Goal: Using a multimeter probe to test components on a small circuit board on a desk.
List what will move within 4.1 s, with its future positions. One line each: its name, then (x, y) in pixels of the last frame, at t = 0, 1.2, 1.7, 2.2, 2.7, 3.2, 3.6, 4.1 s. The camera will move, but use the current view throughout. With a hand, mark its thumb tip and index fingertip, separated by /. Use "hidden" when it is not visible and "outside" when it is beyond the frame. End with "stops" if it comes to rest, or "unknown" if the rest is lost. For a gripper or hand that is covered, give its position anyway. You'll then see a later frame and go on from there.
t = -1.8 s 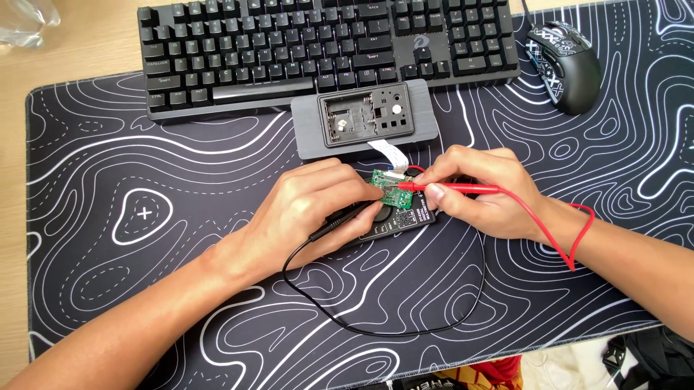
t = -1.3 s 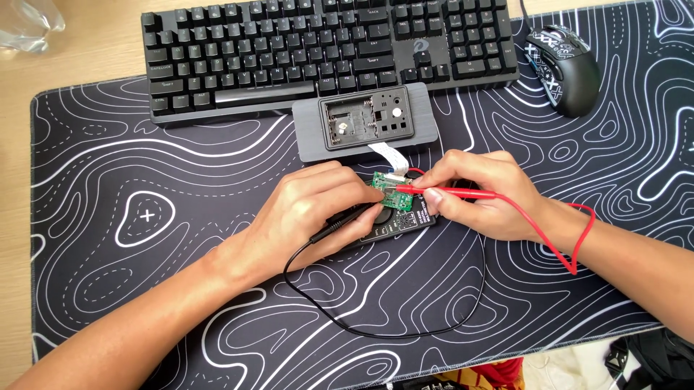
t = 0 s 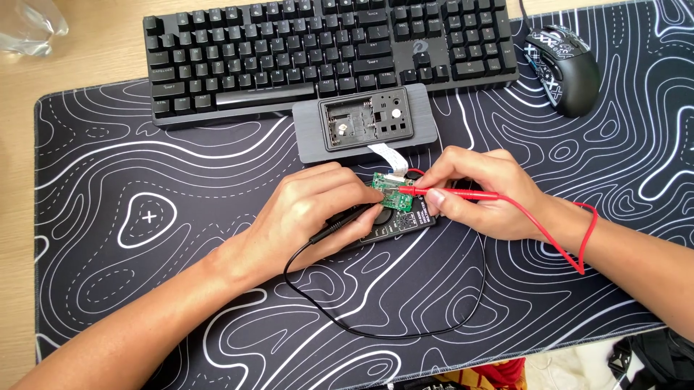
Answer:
red multimeter probe: (450, 193) (450, 195) (450, 196) (453, 199) (445, 204) (464, 201) (464, 175) (467, 176)
right hand: (430, 191)/(420, 192) (430, 189)/(427, 195) (430, 190)/(427, 196) (433, 188)/(429, 194) (426, 200)/(430, 197) (440, 196)/(448, 196) (439, 179)/(433, 175) (446, 176)/(440, 181)

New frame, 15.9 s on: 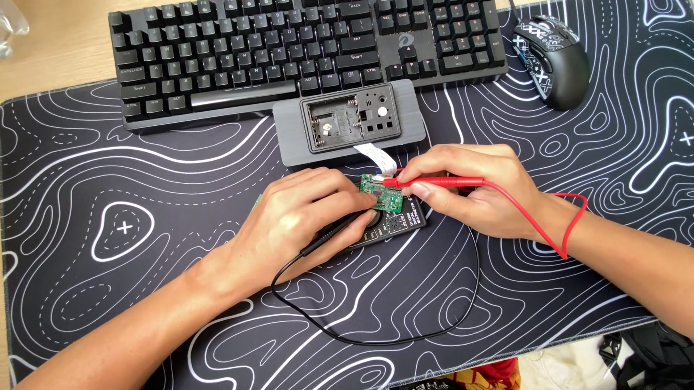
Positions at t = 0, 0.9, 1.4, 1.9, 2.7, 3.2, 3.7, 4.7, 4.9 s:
red multimeter probe: (435, 182) (446, 182) (454, 176) (458, 173) (456, 171) (458, 170) (454, 172) stops
right hand: (416, 187)/(402, 176) (425, 184)/(415, 179) (431, 173)/(421, 180) (437, 170)/(427, 179) (435, 170)/(423, 176) (437, 170)/(425, 175) (435, 171)/(422, 177) (433, 174)/(421, 176) (432, 177)/(419, 175)

